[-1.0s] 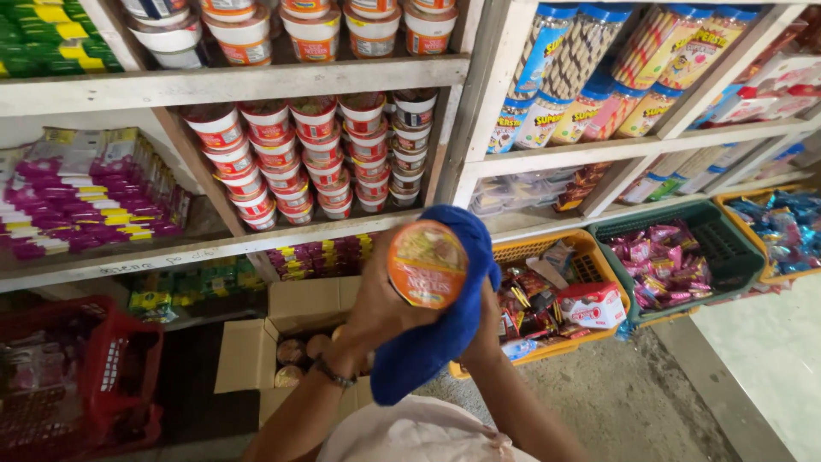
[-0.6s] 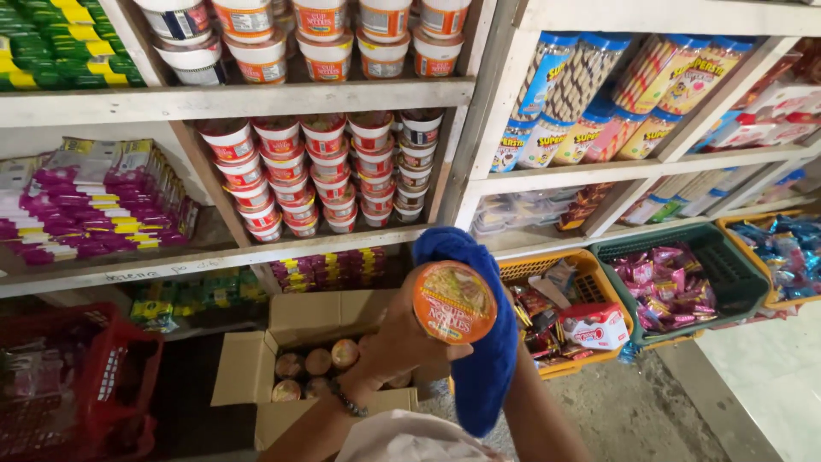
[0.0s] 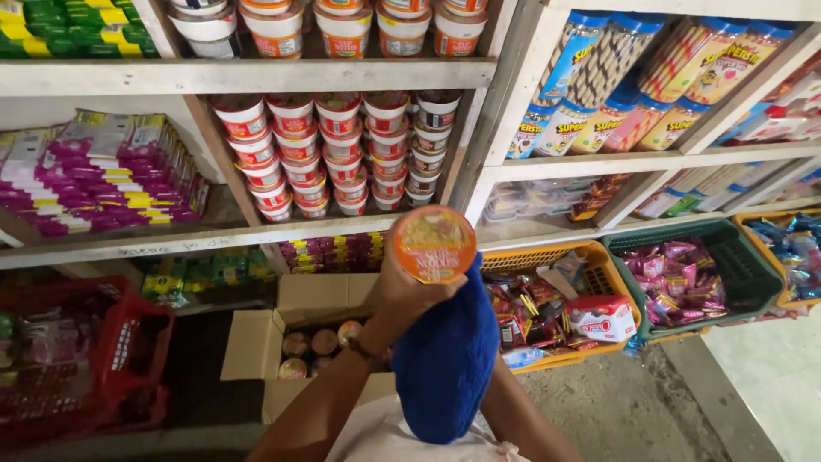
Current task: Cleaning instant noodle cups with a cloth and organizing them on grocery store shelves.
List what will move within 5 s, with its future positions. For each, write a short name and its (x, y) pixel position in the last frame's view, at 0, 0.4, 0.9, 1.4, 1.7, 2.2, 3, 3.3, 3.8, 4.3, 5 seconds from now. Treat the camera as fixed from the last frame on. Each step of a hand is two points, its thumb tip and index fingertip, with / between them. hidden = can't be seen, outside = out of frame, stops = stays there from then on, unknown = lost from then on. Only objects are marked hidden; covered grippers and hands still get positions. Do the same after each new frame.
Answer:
orange and white instant noodle cup: (434, 249) (395, 220) (421, 239) (443, 256) (431, 257) (407, 230) (427, 235) (430, 241) (433, 236) (427, 215) (460, 120)
blue cloth: (446, 353) (459, 344) (485, 294) (457, 330) (441, 351) (451, 350) (469, 324) (472, 330) (482, 319) (484, 291) (524, 196)
left hand: (462, 283)/(430, 215) (388, 220)/(388, 190) (413, 244)/(413, 208) (466, 283)/(441, 232) (462, 289)/(424, 229) (401, 230)/(396, 203) (407, 239)/(418, 216) (412, 245)/(419, 232) (414, 244)/(421, 219) (409, 226)/(411, 196) (457, 133)/(450, 101)
right hand: (477, 277)/(441, 268) (497, 289)/(469, 283) (519, 257)/(490, 248) (489, 249)/(456, 231) (462, 268)/(430, 255) (487, 284)/(459, 284) (452, 269)/(453, 237) (453, 274)/(455, 245) (475, 258)/(465, 232) (454, 242)/(468, 200) (484, 141)/(499, 88)

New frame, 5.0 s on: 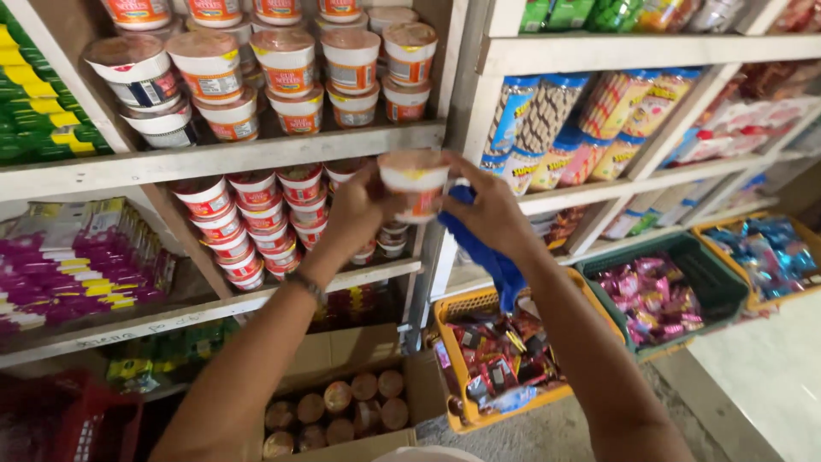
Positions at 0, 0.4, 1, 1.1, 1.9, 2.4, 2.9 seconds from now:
orange and white instant noodle cup: (414, 185) (401, 43) outside outside outside (395, 2) (392, 8)
blue cloth: (485, 250) (477, 115) (452, 86) (453, 84) (444, 93) (446, 96) (443, 108)
left hand: (413, 198)/(403, 167) (400, 54)/(389, 45) outside outside (379, 6)/outside (375, 28)/(375, 19) (373, 14)/outside
right hand: (439, 202)/(446, 152) (427, 46)/(445, 15) (416, 2)/outside (417, 1)/outside (404, 12)/outside (406, 13)/outside (412, 28)/(406, 20)

